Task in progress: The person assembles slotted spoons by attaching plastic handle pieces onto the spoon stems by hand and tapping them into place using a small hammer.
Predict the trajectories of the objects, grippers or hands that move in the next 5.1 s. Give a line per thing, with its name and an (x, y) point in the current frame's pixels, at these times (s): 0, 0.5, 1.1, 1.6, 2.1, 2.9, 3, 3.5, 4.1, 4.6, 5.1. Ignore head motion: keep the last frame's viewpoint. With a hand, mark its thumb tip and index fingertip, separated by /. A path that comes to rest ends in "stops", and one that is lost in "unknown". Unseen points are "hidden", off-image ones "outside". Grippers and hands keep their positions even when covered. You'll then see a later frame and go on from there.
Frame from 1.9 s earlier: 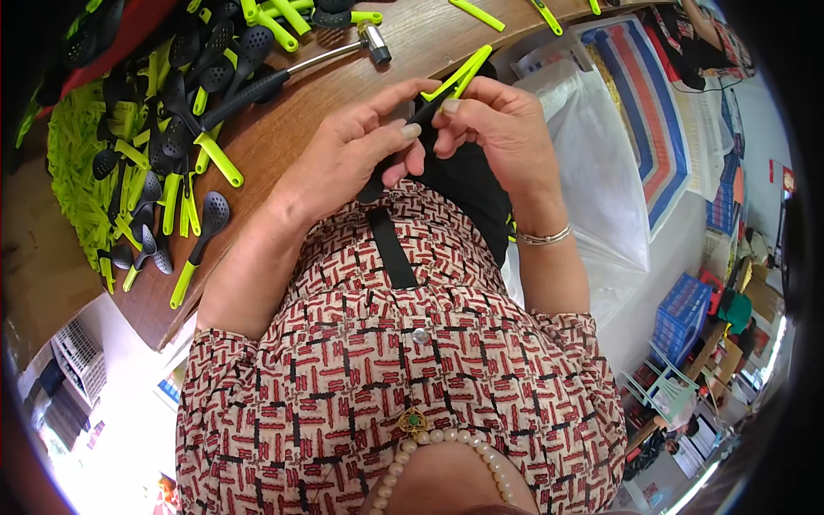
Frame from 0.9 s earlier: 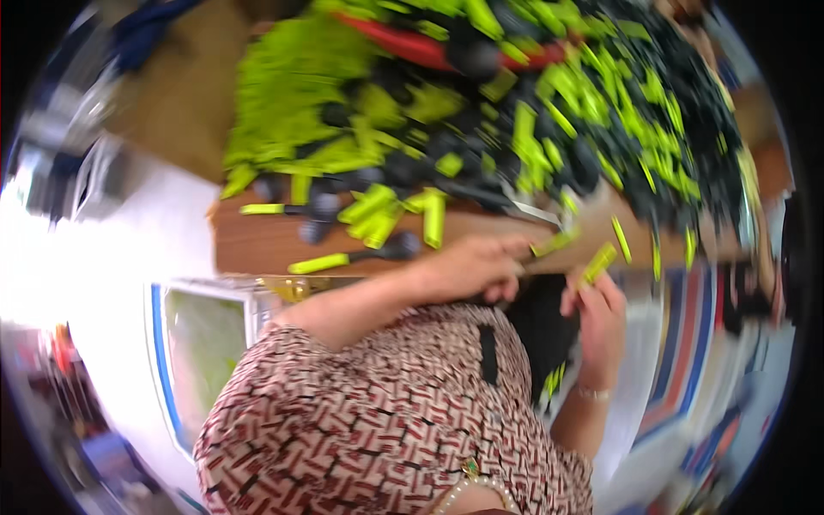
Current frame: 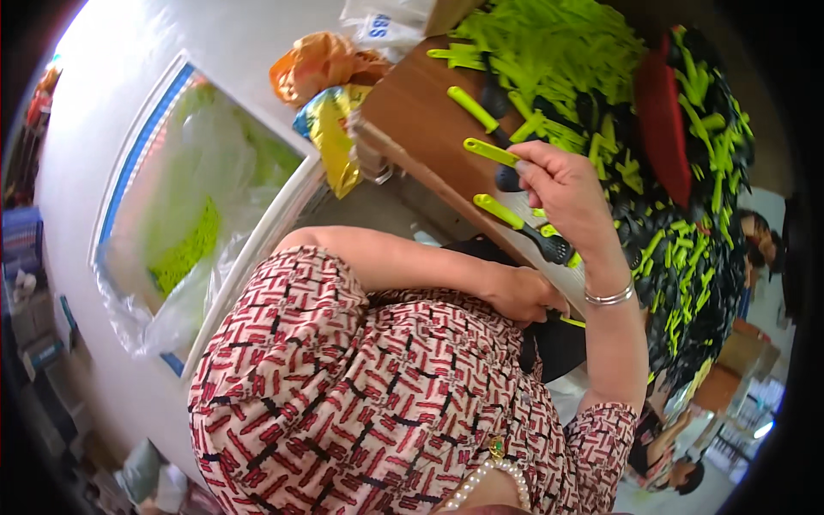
black slotted spoon: (552, 313) hidden hidden hidden hidden (609, 335) (608, 341) (606, 348) (614, 355) (608, 355) (604, 356)
green handle half with sockets: (573, 322) (596, 333) (604, 348) hidden hidden (653, 328) (647, 338) (640, 352) (642, 364) (639, 363) (637, 359)
green handle cover piece: (493, 153) (434, 133) (475, 132) (474, 106) (479, 83) (482, 99) stops
left hand: (534, 325)/(560, 318) (569, 327)/(584, 324) (572, 337)/(583, 333) (582, 336)/(598, 332) (567, 332)/(577, 328) (628, 333)/(634, 322) (626, 341)/(631, 333) (624, 349)/(618, 344) (627, 353)/(618, 362) (623, 352)/(613, 362) (620, 354)/(610, 361)
right hand: (519, 164)/(506, 158) (469, 137)/(457, 132) (507, 138)/(497, 132) (482, 125)/(486, 123) (491, 106)/(489, 104) (639, 352)/(634, 338) (640, 350)/(634, 332) (638, 360)/(637, 340) (634, 365)/(639, 349) (632, 363)/(636, 345) (628, 359)/(632, 342)

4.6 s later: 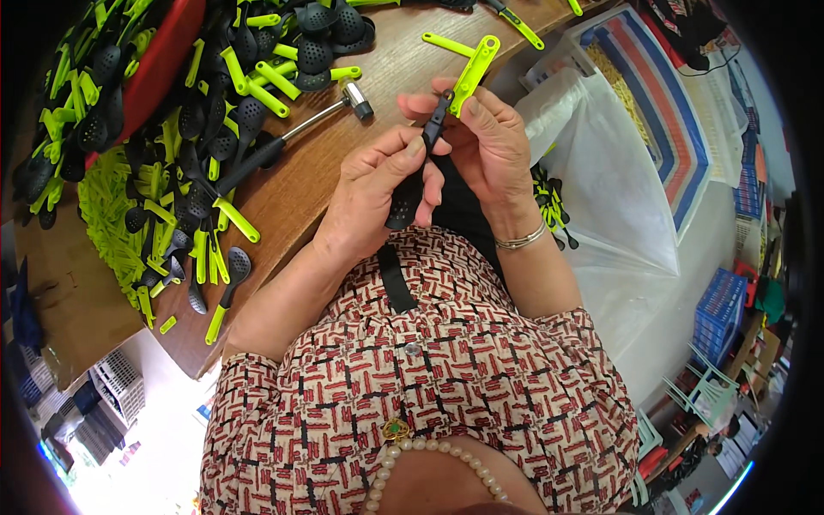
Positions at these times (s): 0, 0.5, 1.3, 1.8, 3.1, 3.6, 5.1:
black slotted spoon: (413, 178) (419, 179) (447, 200) (454, 243) (436, 236) (438, 216) (451, 218)
green handle half with sockets: (474, 75) (463, 81) (411, 183) (402, 239) (421, 239) (427, 207) (429, 213)
left hand: (416, 139)/(444, 150) (425, 140)/(449, 150) (386, 196)/(384, 184) (383, 242)/(387, 227) (394, 243)/(407, 225) (411, 208)/(405, 209) (407, 216)/(404, 211)
right hand: (464, 99)/(432, 82) (455, 106)/(423, 91) (425, 195)/(429, 162) (433, 255)/(420, 233) (425, 248)/(425, 248) (427, 224)/(446, 226) (432, 229)/(451, 230)

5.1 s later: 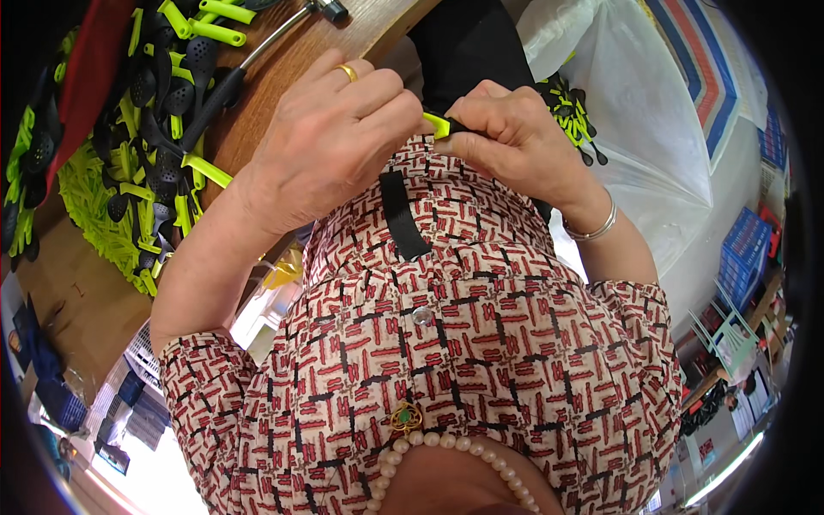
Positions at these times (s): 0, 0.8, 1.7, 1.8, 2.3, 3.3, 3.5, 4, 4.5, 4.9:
black slotted spoon: (463, 129) (467, 118) (458, 137) (449, 104) (483, 24) (481, 24) (483, 24) (488, 26) (487, 18) (483, 16)
green handle half with sockets: (434, 124) (411, 99) (389, 89) (393, 65) outside outside outside outside outside outside
small hammer with black grip: (243, 67) (243, 67) (243, 67) (243, 67) (243, 67) (243, 67) (243, 67) (243, 67) (261, 50) outside
left hand: (405, 131)/(399, 124) (407, 97)/(395, 98) (385, 67)/(369, 66) (389, 42)/(382, 28) (263, 10)/outside outside outside outside (270, 64)/(256, 50) outside
right hand: (440, 144)/(466, 143) (439, 135)/(442, 119) (422, 113)/(411, 124) (429, 82)/(424, 101) outside/(460, 23) outside/(453, 22) outside/(455, 22) outside/(461, 25) outside/(457, 14) outside/(453, 10)

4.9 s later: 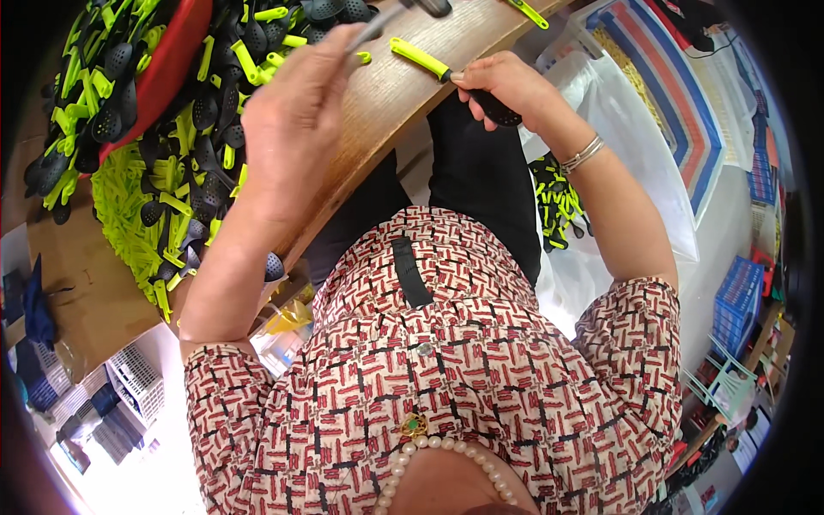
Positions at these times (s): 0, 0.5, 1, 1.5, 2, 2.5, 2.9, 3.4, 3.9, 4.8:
black slotted spoon: (489, 103) (489, 106) (509, 104) (501, 107) (493, 103) (486, 97) (473, 70) (425, 96) (457, 132) (458, 156)
green handle half with sockets: (420, 62) (419, 63) (442, 58) (441, 57) (431, 55) (432, 48) (435, 38) (388, 67) (409, 57) (409, 74)
green handle cover piece: (420, 58) (419, 59) (442, 55) (441, 55) (431, 52) (432, 45) (434, 37) (384, 72) (387, 58) (408, 73)
small hammer with black grip: (360, 37) (387, 62) (340, 52) (409, 63) (415, 72) (355, 56) (302, 109) (283, 128) stops
left hand: (353, 71)/(355, 40) (368, 71)/(378, 53) (342, 61)/(338, 47) (397, 73)/(400, 65) (397, 86)/(397, 85) (353, 77)/(353, 71) (311, 107)/(303, 89) (399, 70)/(378, 38) (406, 57)/(388, 32) (417, 67)/(401, 42)
right hand: (452, 75)/(466, 97) (453, 76)/(466, 99) (473, 76)/(483, 97) (472, 79)/(483, 102) (461, 75)/(473, 98) (458, 72)/(464, 91) (469, 79)/(472, 56) (438, 109)/(420, 75) (439, 106)/(428, 79) (435, 125)/(423, 98)

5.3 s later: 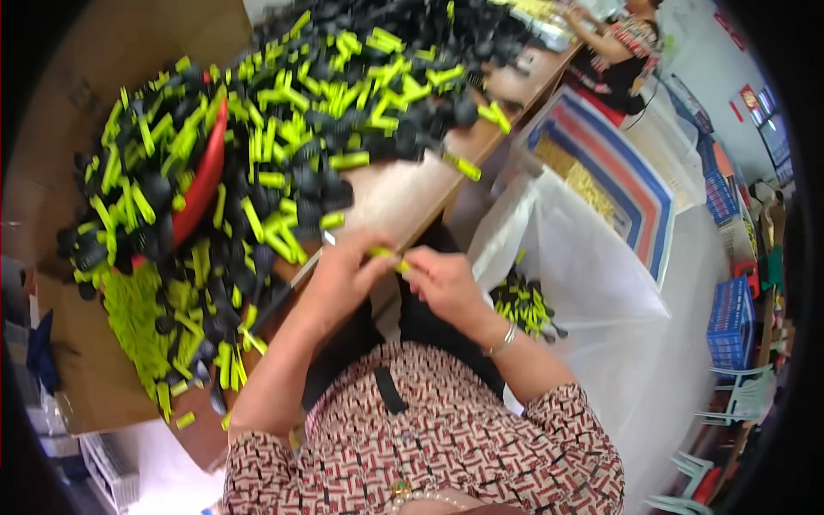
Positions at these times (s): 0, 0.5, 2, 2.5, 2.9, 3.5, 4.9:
green handle half with sockets: (391, 260) (402, 272) (470, 168) (444, 188) (424, 203) (395, 226) (403, 216)
green handle cover piece: (390, 259) (402, 270) (470, 167) (444, 186) (424, 201) (395, 223) (403, 214)
small hammer with black grip: (294, 279) (294, 279) hidden hidden hidden (223, 283) (384, 208)
right hand: (405, 272)/(403, 270) (410, 276)/(411, 275) (414, 234)/(405, 223) (418, 239)/(407, 228) (416, 239)/(406, 228) (419, 235)/(418, 225) (428, 232)/(436, 233)

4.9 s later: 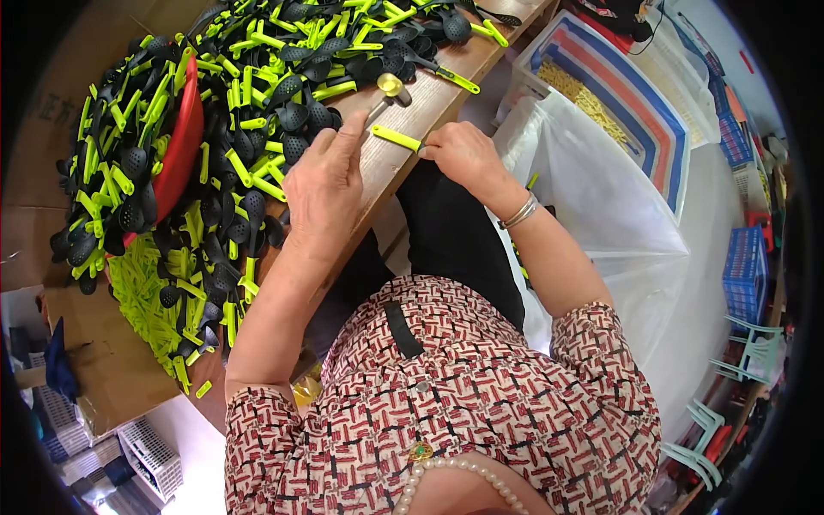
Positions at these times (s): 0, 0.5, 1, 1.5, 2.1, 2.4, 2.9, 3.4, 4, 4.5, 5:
black slotted spoon: (424, 148) (455, 163) (427, 150) (434, 141) (462, 171) (458, 165) (458, 165) (397, 170) (377, 228) (376, 284) (397, 291)
green handle half with sockets: (397, 139) (400, 136) (403, 138) (407, 131) (411, 131) (407, 130) (404, 130) (363, 146) (343, 201) (302, 241) (325, 242)
green handle cover piece: (397, 136) (399, 133) (403, 135) (407, 128) (411, 128) (406, 129) (404, 127) (362, 145) (341, 201) (297, 264) (311, 251)
small hammer with black grip: (367, 121) (329, 136) (356, 125) (338, 123) (320, 174) (380, 137) (329, 152) (260, 237) stops
left hand: (359, 153)/(373, 125) (324, 147)/(325, 129) (348, 148)/(354, 126) (332, 134)/(336, 118) (321, 185)/(319, 165) (369, 154)/(373, 134) (323, 169)/(329, 149) (332, 188)/(319, 165) (362, 220)/(357, 213) (299, 256)/(315, 232) (303, 240)/(316, 221)
right hand: (425, 152)/(434, 153) (427, 151)/(426, 154) (444, 159)/(426, 135) (435, 143)/(419, 130) (435, 151)/(430, 148) (428, 146)/(434, 157) (429, 150)/(429, 157) (405, 182)/(396, 153) (388, 231)/(362, 213) (356, 275)/(330, 231) (371, 279)/(346, 215)

